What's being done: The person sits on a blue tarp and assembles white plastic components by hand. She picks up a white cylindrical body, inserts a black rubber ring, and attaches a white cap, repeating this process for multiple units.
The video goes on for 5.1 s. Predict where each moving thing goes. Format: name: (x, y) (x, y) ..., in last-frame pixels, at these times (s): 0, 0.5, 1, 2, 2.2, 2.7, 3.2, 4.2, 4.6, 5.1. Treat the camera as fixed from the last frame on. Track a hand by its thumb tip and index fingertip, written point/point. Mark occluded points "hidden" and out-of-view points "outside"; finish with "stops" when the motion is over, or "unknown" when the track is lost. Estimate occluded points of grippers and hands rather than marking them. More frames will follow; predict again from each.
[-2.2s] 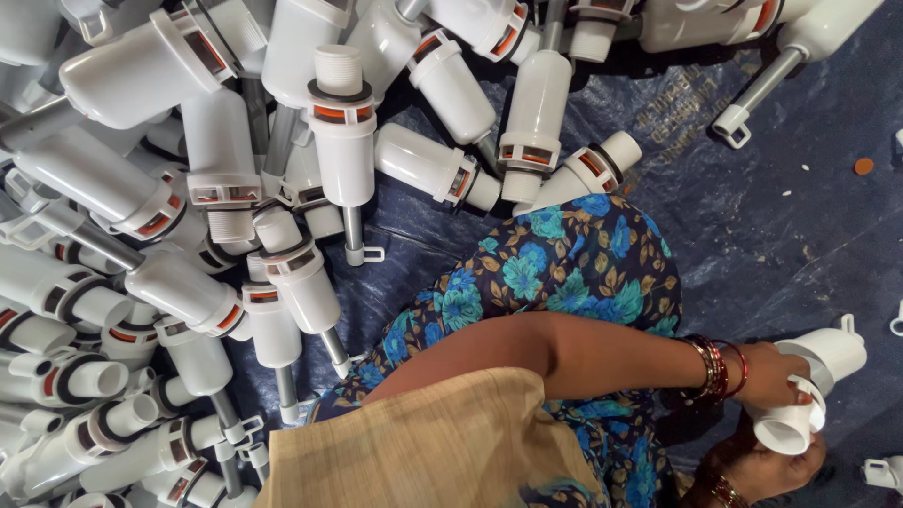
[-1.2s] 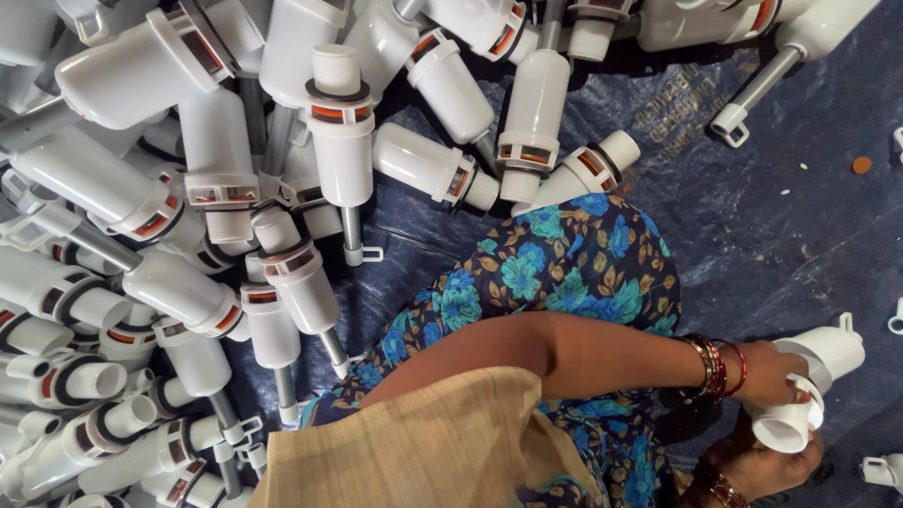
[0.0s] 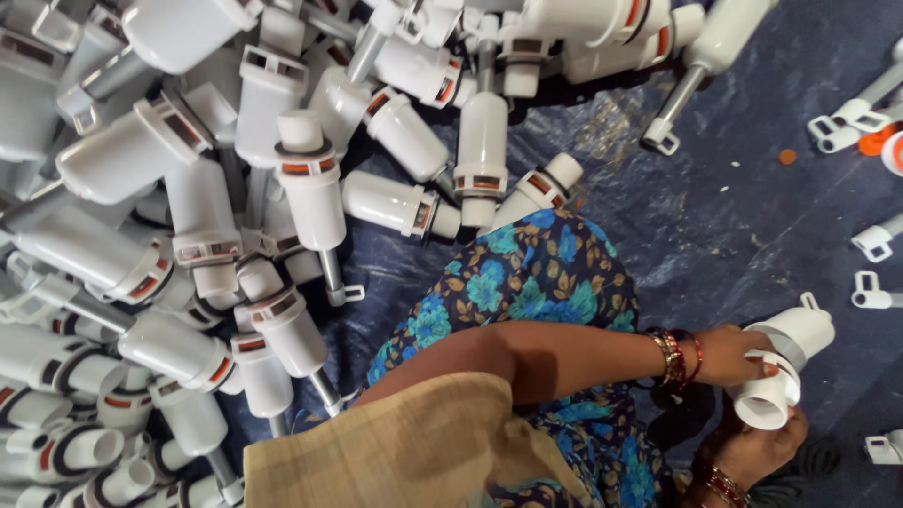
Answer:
right hand: (766, 401)/(781, 397) (788, 405)/(779, 397) (795, 404)/(788, 395) (803, 408)/(796, 388) (798, 404)/(792, 387) stops

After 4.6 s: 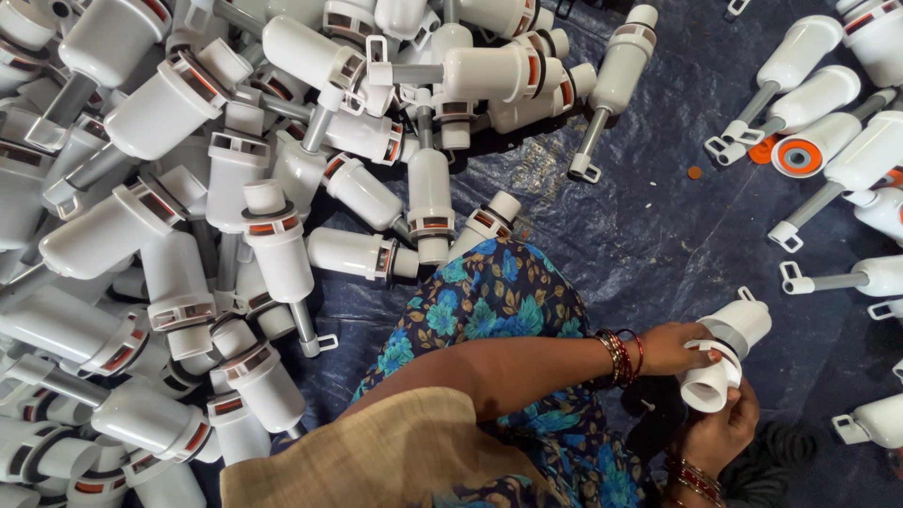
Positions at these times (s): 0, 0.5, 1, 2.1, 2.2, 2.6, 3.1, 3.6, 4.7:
white plastic flush valve with slotted cap: (724, 350) (724, 352) (723, 351) (725, 349) (725, 349) (724, 348) (717, 336) (697, 344) (684, 335)
left hand: (717, 358)/(711, 343) (717, 359)/(711, 341) (717, 357)/(713, 344) (720, 357)/(712, 341) (720, 356)/(710, 341) (717, 355)/(710, 341) (694, 336)/(698, 324) (686, 345)/(687, 337) (682, 342)/(679, 330)
right hand: (734, 384)/(731, 371) (732, 383)/(732, 371) (731, 381)/(730, 371) (736, 383)/(733, 369) (735, 381)/(732, 369) (733, 381)/(731, 369) (724, 377)/(725, 369) (695, 355)/(706, 351) (684, 365)/(696, 361)

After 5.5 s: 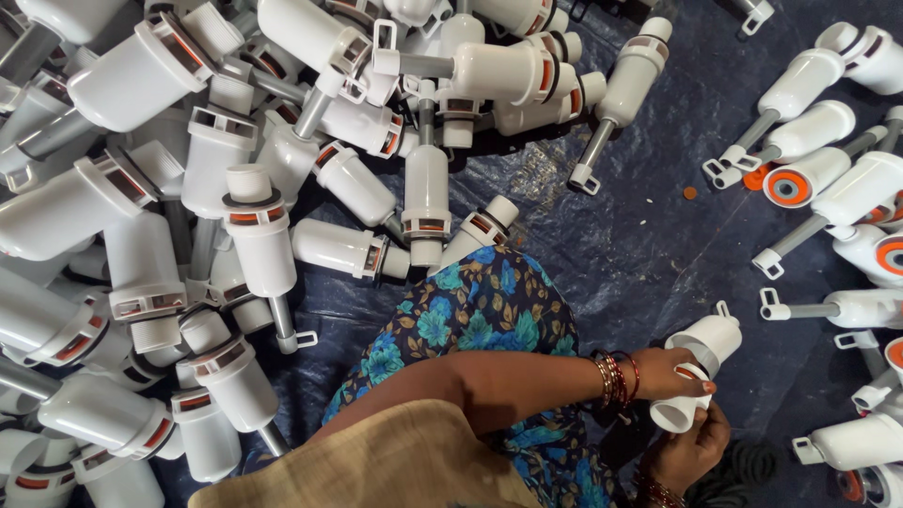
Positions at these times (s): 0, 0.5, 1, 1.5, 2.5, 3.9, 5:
white plastic flush valve with slotted cap: (693, 367) (696, 368) (697, 365) (696, 364) (702, 342) (710, 354) (725, 356)
left hand: (711, 393)/(690, 369) (710, 390)/(690, 368) (709, 387)/(690, 368) (706, 383)/(689, 364) (681, 330)/(692, 332) (671, 361)/(681, 354) (670, 414)/(702, 356)
right hand: (701, 406)/(702, 399) (702, 404)/(704, 399) (702, 405)/(706, 400) (702, 403)/(705, 397) (695, 378)/(700, 367) (687, 377)/(703, 373) (697, 378)/(706, 377)

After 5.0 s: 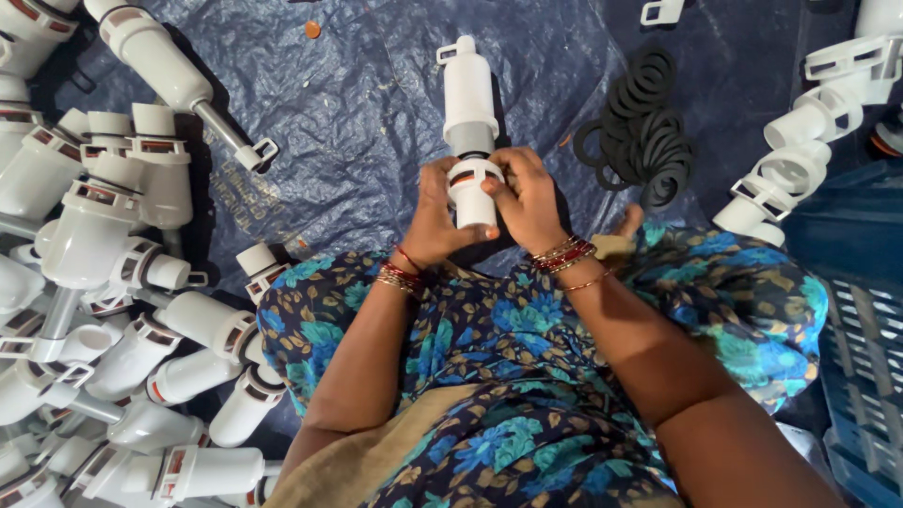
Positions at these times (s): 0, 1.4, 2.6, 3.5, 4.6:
white plastic flush valve with slotted cap: (471, 137) (477, 134) (452, 144) (448, 193) (477, 244)
left hand: (500, 234)/(462, 162) (494, 239)/(470, 165) (462, 179)/(451, 187) (469, 228)/(462, 204) (478, 301)/(479, 278)
right hand: (484, 179)/(492, 163) (480, 195)/(486, 165) (468, 209)/(465, 179) (467, 223)/(477, 197) (503, 282)/(507, 264)

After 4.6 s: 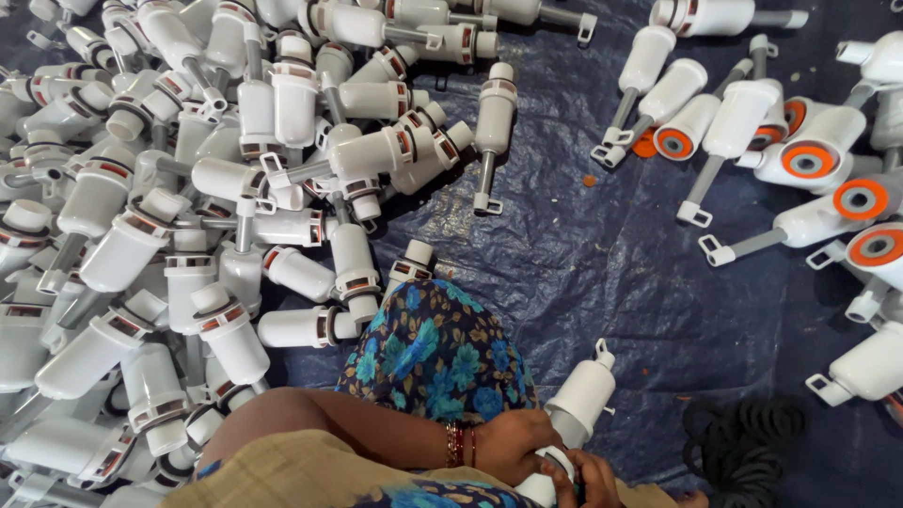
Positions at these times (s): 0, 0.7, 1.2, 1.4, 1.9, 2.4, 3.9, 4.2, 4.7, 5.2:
white plastic flush valve with slotted cap: (569, 421) (583, 411) (604, 413) (600, 387) (616, 396) (629, 409) (636, 471) (635, 476) (631, 481) (636, 426)
left hand: (542, 462)/(559, 448) outside/(588, 417) (508, 320)/(597, 347) (558, 337)/(599, 328) (615, 365)/(624, 339) (644, 405)/(647, 361) (649, 480)/(676, 439) (658, 484)/(667, 440) (653, 499)/(673, 462) (655, 444)/(661, 404)
right hand: (552, 466)/(566, 456) (590, 446)/(602, 423) (609, 478)/(660, 406) (603, 452)/(657, 410) (593, 436)/(666, 410) (592, 435)/(675, 426) outside/(633, 430) outside/(631, 435) outside/(615, 433) (576, 457)/(632, 409)

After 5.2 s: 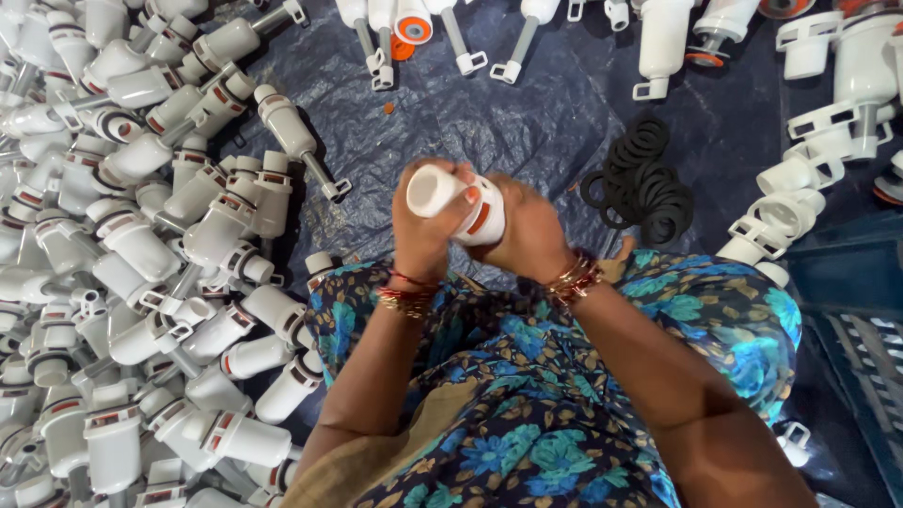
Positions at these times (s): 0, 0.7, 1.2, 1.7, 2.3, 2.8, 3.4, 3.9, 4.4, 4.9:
white plastic flush valve with slotted cap: (468, 206) (465, 204) (465, 209) (469, 232) (468, 249) (468, 205) (462, 221) (460, 237) (450, 243) (475, 212)
left hand: (466, 200)/(452, 174) (453, 185)/(435, 172) (458, 188)/(440, 172) (477, 219)/(463, 194) (477, 256)/(468, 223) (461, 190)/(443, 168) (468, 211)/(440, 189) (480, 236)/(462, 204) (463, 236)/(439, 209) (506, 213)/(481, 190)
right hand: (469, 265)/(475, 201) (460, 232)/(485, 179) (458, 245)/(478, 180) (472, 283)/(465, 213) (470, 302)/(458, 226) (453, 248)/(490, 180) (453, 250)/(489, 190) (457, 281)/(464, 199) (454, 289)/(467, 204) (558, 176)/(578, 143)

